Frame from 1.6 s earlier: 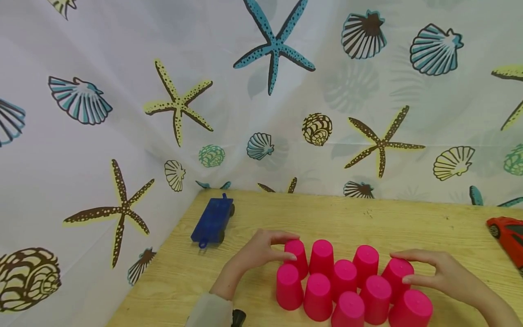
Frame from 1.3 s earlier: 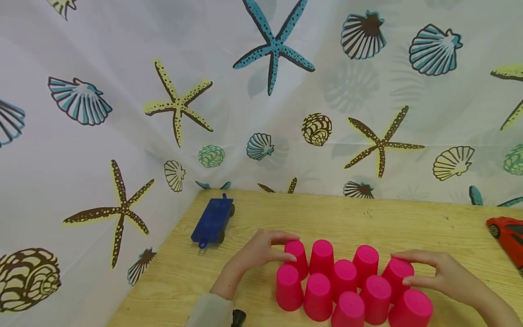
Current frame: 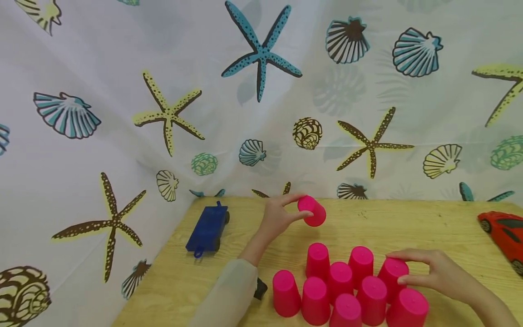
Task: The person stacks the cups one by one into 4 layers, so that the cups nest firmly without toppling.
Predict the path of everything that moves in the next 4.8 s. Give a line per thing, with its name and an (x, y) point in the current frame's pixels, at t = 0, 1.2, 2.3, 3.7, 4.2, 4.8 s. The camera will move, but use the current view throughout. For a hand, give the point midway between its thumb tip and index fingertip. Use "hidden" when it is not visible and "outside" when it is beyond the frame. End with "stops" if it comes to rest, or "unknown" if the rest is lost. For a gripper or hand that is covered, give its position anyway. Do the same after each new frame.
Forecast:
pink plastic cup: (311, 211) (313, 222) stops
pink plastic cup: (392, 276) (393, 276) (395, 232) (336, 224) stops
left hand: (290, 199) (298, 205) (270, 218) (270, 271) (269, 271) (265, 266)
right hand: (365, 257) (366, 257) (378, 224) (318, 212) (314, 208) (328, 202)

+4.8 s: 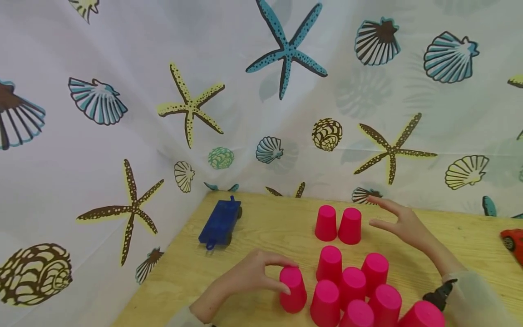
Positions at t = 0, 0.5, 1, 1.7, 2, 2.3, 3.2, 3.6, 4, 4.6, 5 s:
pink plastic cup: (293, 290) (293, 233) (350, 210) (381, 219) (380, 225) (383, 231) (376, 231) stops
pink plastic cup: (422, 316) (422, 316) (422, 316) (425, 319) (425, 318) (425, 318) (426, 318) (426, 318) (428, 319) (452, 270) (433, 238)
left hand: (278, 264) (273, 218) (325, 195) (361, 205) (363, 212) (366, 218) (358, 214) (358, 213) (358, 204) (331, 200) (313, 227)
right hand: (344, 205) (382, 233) (391, 275) (393, 288) (394, 287) (394, 288) (395, 288) (395, 289) (398, 289) (426, 258) (409, 230)

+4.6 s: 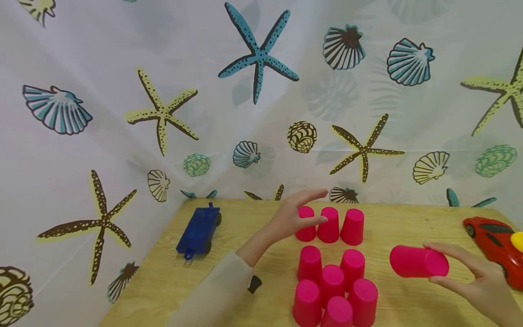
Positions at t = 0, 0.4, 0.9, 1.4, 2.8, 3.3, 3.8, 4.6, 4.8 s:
pink plastic cup: (418, 262) (401, 233) (383, 228) (378, 230) stops
pink plastic cup: (310, 263) (310, 263) (309, 264) (308, 266) (297, 201) (317, 195) (316, 200) stops
left hand: (307, 202) (291, 228) (293, 244) (292, 246) (275, 191) (295, 183) stops
right hand: (396, 252) (381, 226) (360, 217) (354, 215) (363, 231) (337, 269) (335, 279) (337, 280) (347, 278)

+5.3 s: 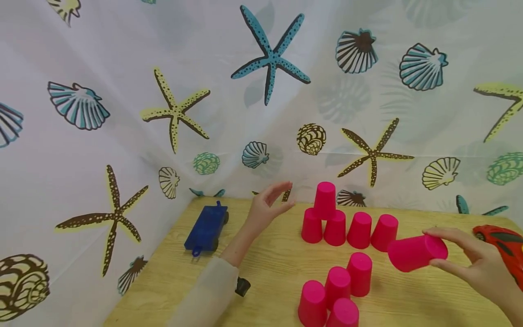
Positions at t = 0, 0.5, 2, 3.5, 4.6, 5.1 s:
pink plastic cup: (417, 253) (403, 213) (382, 206) stops
pink plastic cup: (313, 303) (313, 303) (310, 305) (295, 255) (354, 194) (360, 201)
left hand: (276, 190) (290, 248) (292, 278) (274, 234) (333, 182) (344, 191)
right hand: (397, 238) (386, 204) (355, 192) (376, 211) (321, 294) (321, 295)

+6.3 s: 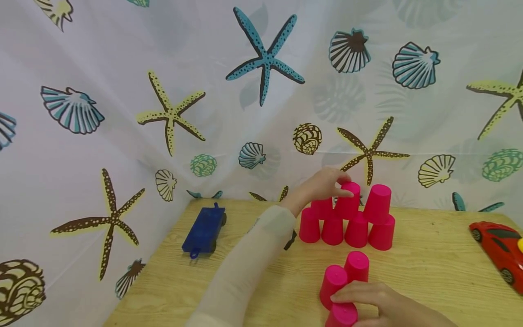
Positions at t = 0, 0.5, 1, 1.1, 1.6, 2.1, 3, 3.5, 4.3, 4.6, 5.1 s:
pink plastic cup: (342, 315) (342, 315) (355, 312) (364, 308) (409, 223) (396, 174) (372, 169) (367, 170) stops
pink plastic cup: (333, 285) (333, 285) (333, 285) (333, 285) (333, 285) (333, 285) (333, 288) (333, 287) (317, 245) (304, 196) (322, 164)
left hand: (329, 187) (328, 185) (323, 171) (317, 173) (308, 217) (314, 257) (315, 264) (315, 264) (294, 227) (280, 185) (296, 153)
right hand: (319, 296) (319, 296) (335, 290) (345, 283) (399, 212) (383, 170) (352, 158) (344, 158) (367, 173) (362, 204) (335, 244)

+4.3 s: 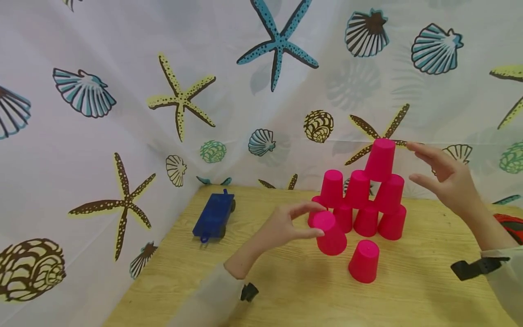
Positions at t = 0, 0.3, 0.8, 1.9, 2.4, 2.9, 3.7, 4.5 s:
pink plastic cup: (328, 233) (317, 185) (336, 153) (347, 159) stops
pink plastic cup: (364, 262) (364, 262) (364, 262) (366, 261) (367, 262) (392, 234) (425, 132) (380, 118)
left hand: (304, 215) (292, 173) (308, 142) (327, 145) (324, 145) (298, 168) (298, 195) (299, 197)
right hand: (381, 162) (374, 194) (344, 233) (344, 238) (344, 238) (374, 212) (414, 122) (364, 108)

